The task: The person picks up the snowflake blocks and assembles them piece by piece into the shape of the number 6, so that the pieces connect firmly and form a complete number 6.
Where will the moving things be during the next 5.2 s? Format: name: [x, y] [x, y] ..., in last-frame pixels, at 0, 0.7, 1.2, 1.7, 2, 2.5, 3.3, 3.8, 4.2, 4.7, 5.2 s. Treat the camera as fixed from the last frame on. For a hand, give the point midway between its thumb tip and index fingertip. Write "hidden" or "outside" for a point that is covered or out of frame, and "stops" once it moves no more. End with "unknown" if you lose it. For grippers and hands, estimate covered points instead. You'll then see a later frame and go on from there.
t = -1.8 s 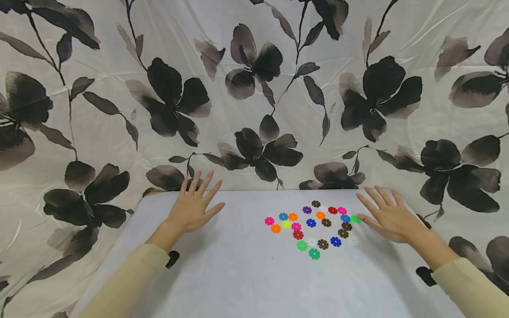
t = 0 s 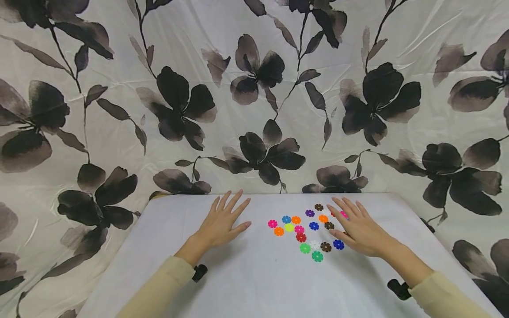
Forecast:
left hand: [242, 210] [246, 211] [252, 215] [259, 219] [261, 221] [264, 222] [265, 223] [264, 224] [261, 228] [263, 231] [266, 235]
right hand: [319, 218] [303, 223] [292, 225] [283, 226] [277, 228] [272, 230] [273, 229] [275, 230] [278, 232] stops

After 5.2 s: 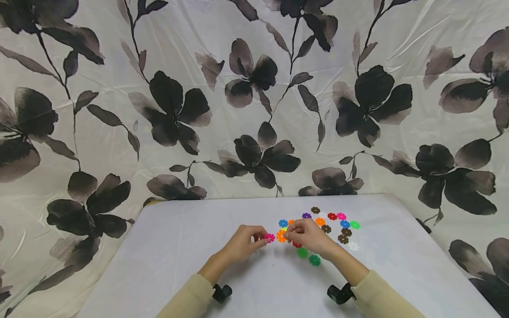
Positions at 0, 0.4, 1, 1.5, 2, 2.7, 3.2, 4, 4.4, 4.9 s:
orange snowflake block: [282, 236] [281, 238] [282, 241] [280, 242] [280, 246] [277, 241] [277, 241] [277, 239] [277, 237] [276, 235]
left hand: [262, 240] [264, 243] [265, 245] [267, 246] [267, 249] [262, 246] [262, 246] [261, 242] [261, 237] [260, 236]
right hand: [277, 234] [277, 236] [276, 240] [274, 240] [274, 242] [288, 237] [295, 252] stops

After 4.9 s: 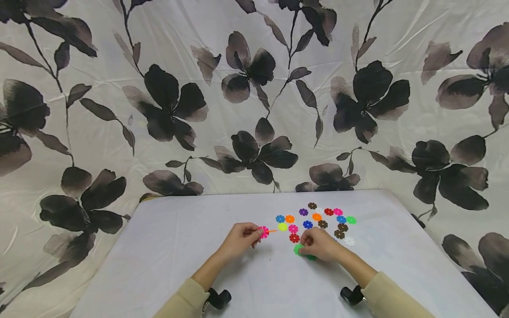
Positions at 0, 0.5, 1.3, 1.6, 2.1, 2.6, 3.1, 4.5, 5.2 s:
light green snowflake block: [299, 249] [296, 240] [287, 233] [286, 232] [284, 234] [284, 234] [283, 236] [279, 228] [278, 228]
right hand: [292, 248] [289, 240] [282, 234] [279, 234] [277, 234] [277, 235] [278, 235] [301, 242] [295, 237]

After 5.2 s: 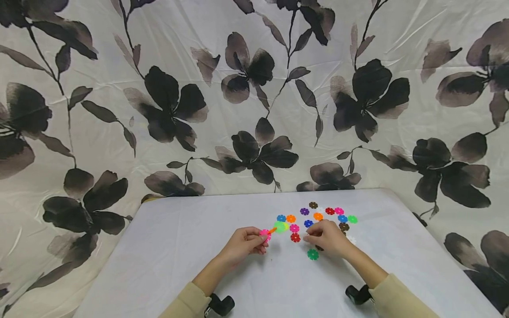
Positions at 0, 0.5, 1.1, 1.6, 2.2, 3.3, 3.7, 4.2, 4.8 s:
pink snowflake block: [266, 235] [266, 235] [268, 238] [270, 246] [267, 251] [265, 259] stops
orange snowflake block: [273, 231] [273, 231] [275, 232] [275, 238] [271, 243] [269, 250] stops
light green snowflake block: [278, 227] [278, 227] [280, 227] [279, 231] [276, 236] [274, 244] stops
white snowflake block: [305, 236] [295, 229] [291, 227] [289, 231] [285, 234] [283, 242] stops
right hand: [296, 236] [288, 232] [283, 229] [281, 232] [278, 236] [276, 244] stops

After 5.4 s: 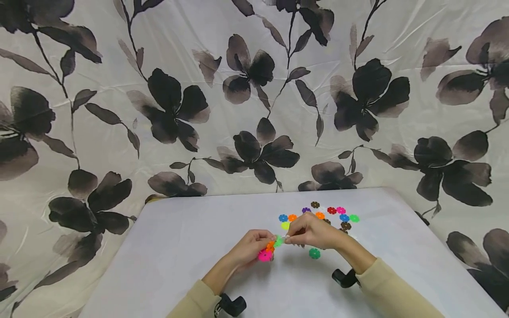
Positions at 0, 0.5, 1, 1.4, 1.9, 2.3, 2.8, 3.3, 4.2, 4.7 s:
pink snowflake block: [265, 255] [268, 249] [264, 249] [262, 248] [266, 245] [272, 249] [278, 256] [278, 258] [277, 253] [278, 253]
orange snowflake block: [270, 247] [273, 240] [269, 240] [267, 239] [271, 236] [273, 240] [278, 246] [278, 248] [273, 244] [274, 244]
white snowflake block: [285, 238] [286, 231] [282, 232] [281, 232] [283, 225] [283, 226] [285, 229] [284, 232] [275, 228] [276, 228]
left hand: [270, 240] [271, 233] [268, 233] [268, 233] [271, 229] [271, 231] [273, 237] [273, 240] [264, 236] [264, 236]
right hand: [279, 242] [281, 235] [278, 238] [276, 239] [280, 233] [280, 232] [283, 232] [280, 233] [306, 248] [313, 243]

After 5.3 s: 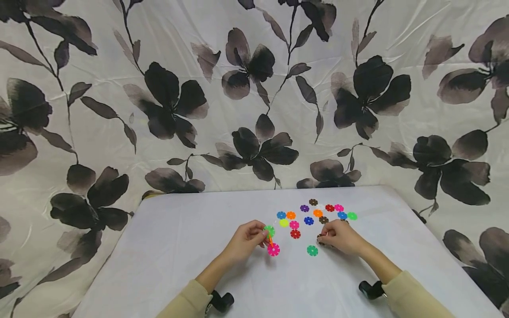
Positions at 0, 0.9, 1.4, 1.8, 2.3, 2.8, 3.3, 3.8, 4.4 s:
pink snowflake block: [274, 249] [273, 252] [271, 252] [271, 253] [270, 254] [267, 257] [269, 257] [275, 263] [281, 266]
orange snowflake block: [270, 240] [272, 242] [270, 242] [269, 243] [269, 245] [268, 247] [268, 248] [272, 253] [276, 257]
light green snowflake block: [270, 231] [272, 232] [271, 233] [271, 234] [272, 236] [271, 237] [270, 239] [270, 244] [271, 248]
white snowflake block: [274, 224] [277, 226] [276, 226] [276, 227] [276, 229] [276, 231] [275, 232] [274, 235] [273, 238]
brown snowflake block: [321, 239] [289, 218] [285, 222] [284, 222] [284, 223] [284, 225] [282, 226] [279, 228] [277, 230]
right hand: [310, 238] [283, 219] [279, 222] [278, 220] [278, 223] [279, 226] [275, 224] [270, 225] [276, 225]

